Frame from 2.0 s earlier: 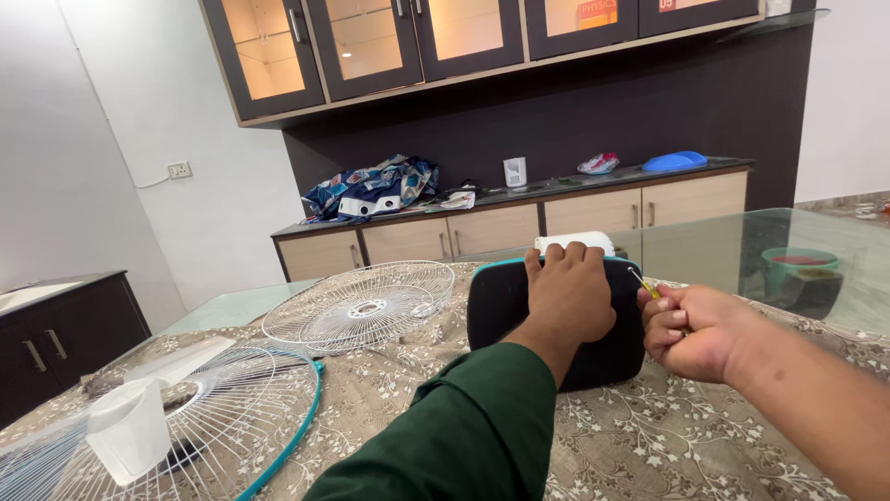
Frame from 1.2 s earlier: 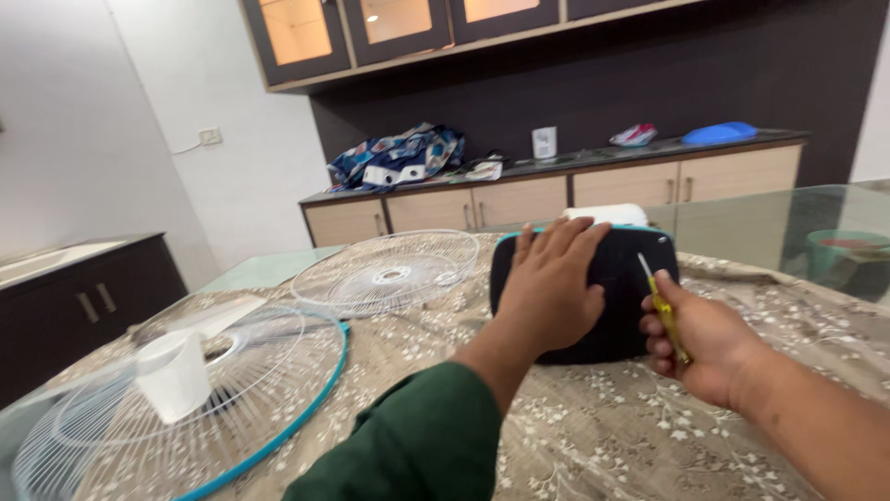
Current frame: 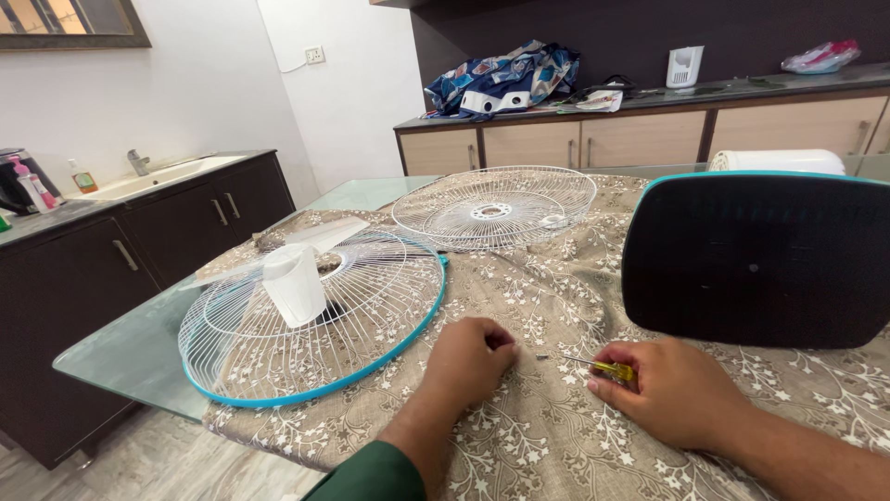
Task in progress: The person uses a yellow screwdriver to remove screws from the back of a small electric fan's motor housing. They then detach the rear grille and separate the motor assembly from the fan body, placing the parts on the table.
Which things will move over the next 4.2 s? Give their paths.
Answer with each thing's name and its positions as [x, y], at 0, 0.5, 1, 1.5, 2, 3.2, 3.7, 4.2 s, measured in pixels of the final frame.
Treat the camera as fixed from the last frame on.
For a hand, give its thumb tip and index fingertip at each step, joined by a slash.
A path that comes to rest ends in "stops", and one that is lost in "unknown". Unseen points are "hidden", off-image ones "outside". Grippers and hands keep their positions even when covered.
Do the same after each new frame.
yellow screwdriver: [606, 369] [668, 356] [680, 356] [683, 347] [698, 341] [694, 339] [691, 354] [690, 353]
teal fan body with black base and white motor: [762, 257] [762, 257] [762, 257] [760, 245] [786, 244] [793, 245] stops
left hand: [518, 351]/[509, 347] [637, 312]/[624, 313] [643, 315]/[625, 318] [642, 308]/[627, 275] [660, 316]/[645, 281] [662, 315]/[653, 270] stops
right hand: [590, 389]/[601, 373] [629, 365]/[673, 372] [642, 367]/[688, 384] [644, 355]/[689, 376] [708, 362]/[706, 360] [705, 350]/[706, 382] [695, 334]/[683, 353] [674, 326]/[682, 351]

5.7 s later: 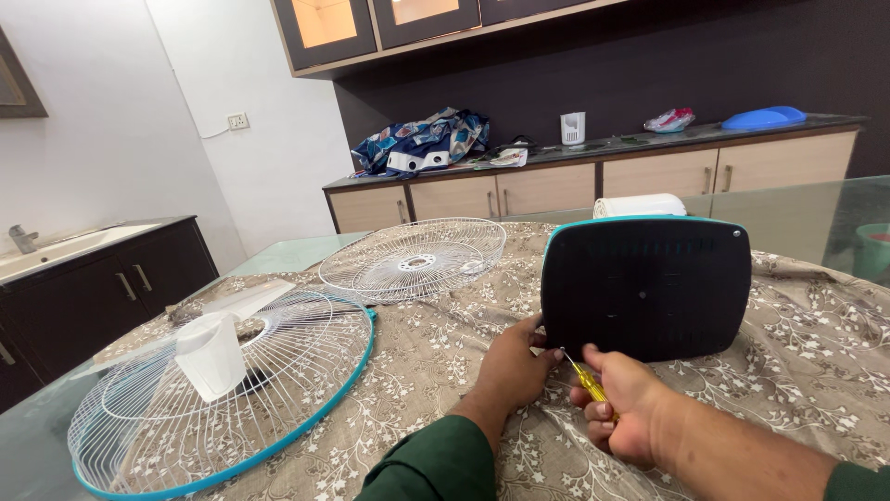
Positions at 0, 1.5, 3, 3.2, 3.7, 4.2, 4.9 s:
yellow screwdriver: [590, 384] [589, 387] [484, 389] [490, 387] [615, 352] [763, 336] [753, 325]
left hand: [557, 356]/[551, 317] [556, 349]/[550, 318] [413, 402]/[406, 386] [413, 402]/[407, 386] [507, 369]/[482, 339] [570, 350]/[550, 329] [572, 349]/[551, 332]
right hand: [592, 352]/[582, 382] [569, 364]/[574, 377] [475, 403]/[490, 392] [480, 406]/[493, 394] [592, 385]/[608, 379] [726, 374]/[740, 369] [713, 359]/[735, 362]

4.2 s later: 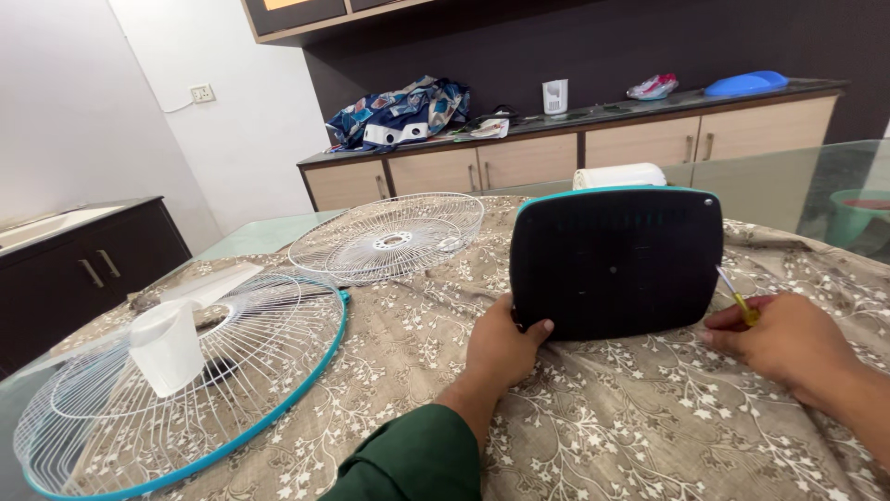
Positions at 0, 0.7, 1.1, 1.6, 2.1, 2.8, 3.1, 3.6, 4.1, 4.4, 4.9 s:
yellow screwdriver: [741, 305] [732, 294] [739, 293] [655, 300] [672, 338] [651, 344] [652, 343] [669, 359] [667, 357] [663, 354] [671, 357]
teal fan body with black base and white motor: [616, 260] [622, 261] [626, 260] [575, 257] [564, 257] stops
left hand: [548, 326]/[528, 304] [550, 324]/[530, 307] [545, 319]/[525, 301] [501, 306]/[484, 290] [512, 307]/[455, 281] [611, 323]/[624, 330] [606, 330]/[612, 320] [608, 326]/[616, 321] [609, 328]/[622, 322] [606, 329]/[612, 321] [555, 305]/[536, 306]
right hand: [705, 344]/[718, 339] [692, 329]/[713, 332] [702, 330]/[737, 313] [632, 327]/[661, 313] [671, 354]/[669, 352] [653, 352]/[654, 360] [649, 350]/[659, 367] [649, 336]/[648, 345] [657, 334]/[645, 337] [663, 339]/[649, 345] [657, 331]/[646, 346]

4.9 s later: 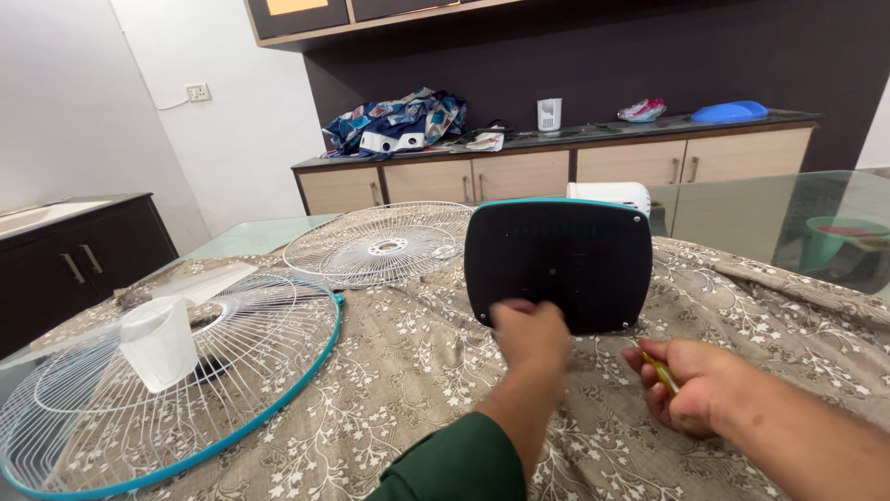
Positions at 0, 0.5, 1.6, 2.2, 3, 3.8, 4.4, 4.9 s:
yellow screwdriver: [658, 369] [677, 373] [676, 349] [671, 337] [684, 349] [675, 342] stops
teal fan body with black base and white motor: [558, 263] [575, 266] stops
left hand: [548, 315]/[529, 315] [512, 299]/[499, 294] [514, 310]/[503, 300] stops
right hand: [645, 344]/[634, 358] [659, 348]/[650, 358] [659, 337]/[669, 346] [663, 338]/[670, 351] [679, 332]/[669, 353] [668, 334]/[676, 355] stops

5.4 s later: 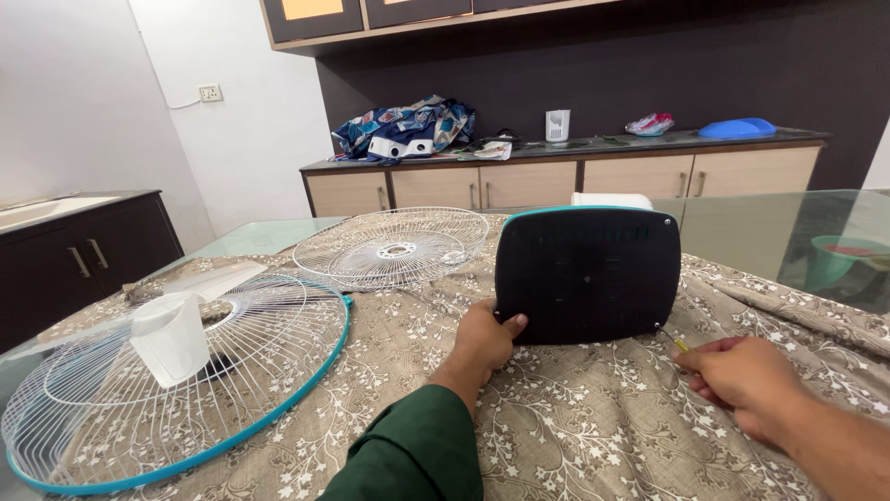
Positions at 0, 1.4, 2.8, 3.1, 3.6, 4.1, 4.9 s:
yellow screwdriver: [681, 348] [401, 340] [349, 345] stops
teal fan body with black base and white motor: [587, 273] [585, 284] [665, 265] [715, 250] [733, 263] [687, 259] [679, 259]
left hand: [526, 316]/[518, 311] [372, 352]/[370, 356] [621, 288]/[599, 277] [741, 307]/[682, 287] [770, 340]/[738, 326] [467, 278]/[477, 288] [431, 300]/[454, 307]
right hand: [672, 354]/[682, 362] [481, 395]/[499, 365] [582, 403]/[595, 384] [638, 425]/[638, 375] [636, 423]/[638, 378] [582, 272]/[587, 290] [727, 257]/[702, 261]

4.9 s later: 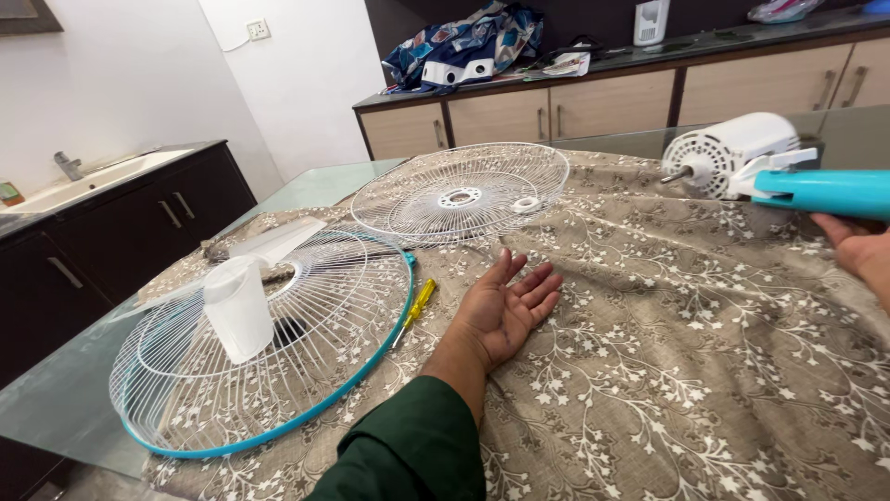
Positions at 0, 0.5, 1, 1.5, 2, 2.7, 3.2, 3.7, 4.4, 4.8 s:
teal fan body with black base and white motor: [827, 191] outside outside outside outside outside stops
white wire fan grille: [459, 196] [459, 196] [459, 196] [459, 196] [459, 196] [461, 200] [500, 123] [638, 206] [550, 194] [527, 208]
white plastic locking nut: [526, 205] [526, 205] [526, 205] [526, 205] [526, 205] [526, 205] [576, 158] [665, 320] hidden hidden
left hand: [502, 252]/[527, 258] [529, 238]/[559, 257] [559, 194]/[634, 199] [573, 218]/[606, 224] [511, 209]/[520, 238] [448, 225]/[452, 230] [443, 206]/[450, 212] [496, 287]/[513, 297] [469, 327]/[480, 330] [460, 333]/[471, 338]
right hand: outside/[858, 192] outside outside outside outside/[886, 234] [675, 359]/[710, 363] [679, 352]/[714, 360] [641, 362]/[648, 294] unknown

